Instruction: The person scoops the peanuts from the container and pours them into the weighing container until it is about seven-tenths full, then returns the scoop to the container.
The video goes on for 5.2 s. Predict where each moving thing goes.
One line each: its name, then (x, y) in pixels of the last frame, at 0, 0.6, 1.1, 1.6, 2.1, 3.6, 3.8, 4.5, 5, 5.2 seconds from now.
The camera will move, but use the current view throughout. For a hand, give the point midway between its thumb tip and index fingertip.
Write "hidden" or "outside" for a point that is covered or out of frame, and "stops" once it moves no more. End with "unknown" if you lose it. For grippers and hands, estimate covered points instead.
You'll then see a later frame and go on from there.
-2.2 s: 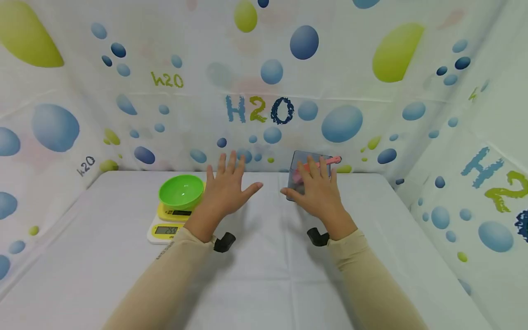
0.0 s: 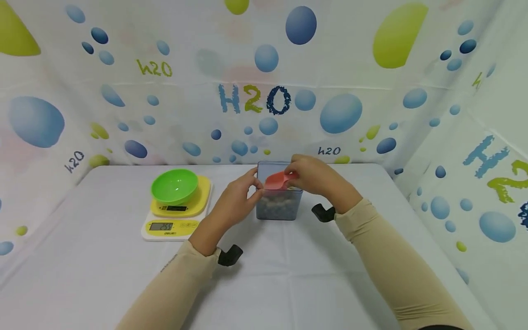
pink plastic scoop: (278, 181) (290, 171) (282, 178) (278, 180) (276, 182) (274, 181) (276, 182) (277, 178) (284, 176) (285, 176)
left hand: (257, 192) (257, 177) stops
right hand: (279, 182) (290, 171) (283, 179) (280, 180) (278, 184) (276, 180) (275, 185) (280, 177) (291, 175) (292, 176)

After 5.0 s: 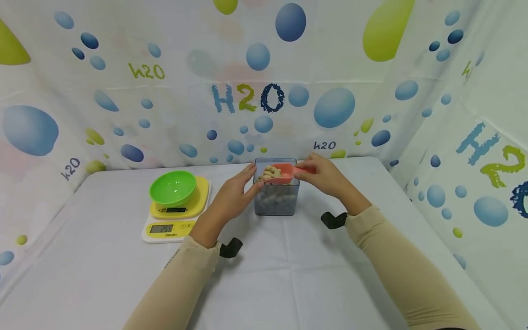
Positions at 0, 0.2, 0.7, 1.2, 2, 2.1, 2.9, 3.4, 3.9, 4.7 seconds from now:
pink plastic scoop: (280, 173) (282, 173) (281, 169) (260, 157) (194, 172) (193, 173) (186, 182) (184, 180) (189, 177) (264, 150)
left hand: (254, 174) (254, 175) (251, 175) (208, 168) (154, 183) (153, 185) unknown
right hand: (287, 172) (288, 172) (287, 169) (266, 158) (200, 172) (198, 173) (189, 181) (186, 180) (191, 173) (269, 150)

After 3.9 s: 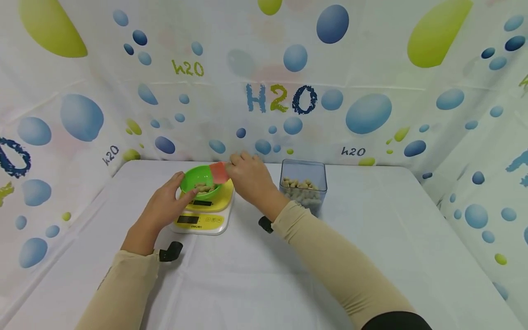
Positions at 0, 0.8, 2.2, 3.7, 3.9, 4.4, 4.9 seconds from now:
pink plastic scoop: (219, 172) (295, 152) (297, 178) (300, 180) (302, 180) (304, 180) (303, 175)
left hand: (184, 181) (248, 166) (282, 174) unknown
right hand: (222, 168) (300, 152) (299, 178) (300, 182) (302, 179) (307, 178) (306, 171)

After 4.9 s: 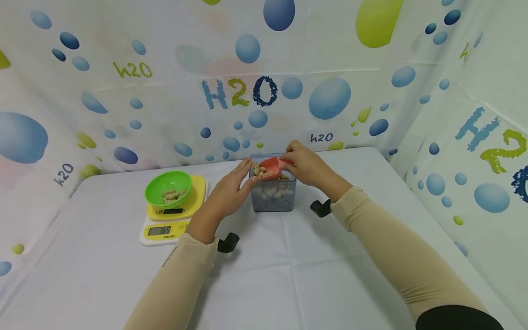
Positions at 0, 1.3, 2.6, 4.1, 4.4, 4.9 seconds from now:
pink plastic scoop: (271, 169) (281, 168) (198, 166) (186, 177) (191, 174) (246, 159)
left hand: (249, 169) (246, 169) (148, 181) unknown
right hand: (273, 165) (287, 164) (205, 165) (195, 177) (198, 177) (253, 161)

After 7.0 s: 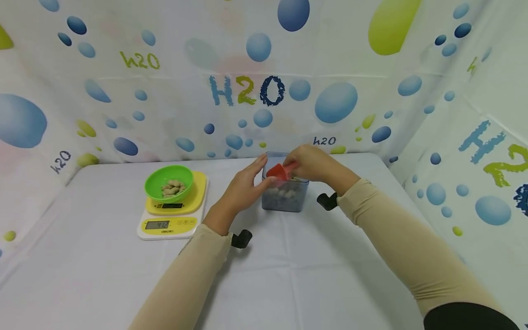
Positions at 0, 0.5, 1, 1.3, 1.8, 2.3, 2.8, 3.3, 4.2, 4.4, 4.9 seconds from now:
pink plastic scoop: (278, 173) (282, 172) (284, 173) (284, 171) (286, 169) (288, 170) (291, 170) (291, 170) (281, 172) (282, 174) (291, 169)
right hand: (279, 172) (282, 172) (284, 172) (286, 170) (287, 167) (289, 167) (296, 167) (299, 166) (283, 175) (284, 174) (291, 167)

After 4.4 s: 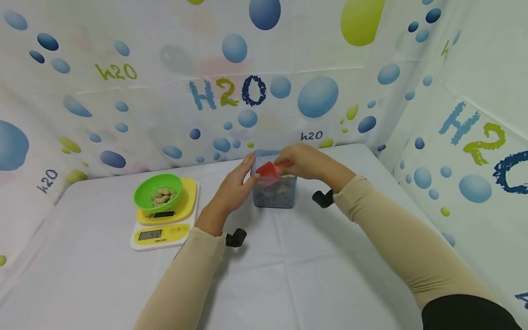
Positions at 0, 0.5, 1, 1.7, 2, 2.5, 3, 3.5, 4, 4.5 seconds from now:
pink plastic scoop: (268, 172) (277, 167) (271, 172) (271, 171) (270, 171) (271, 169) (273, 167) (275, 166) (273, 167) (279, 161)
right hand: (270, 172) (277, 165) (273, 171) (271, 169) (267, 171) (276, 167) (280, 165) (284, 164) (281, 165) (287, 160)

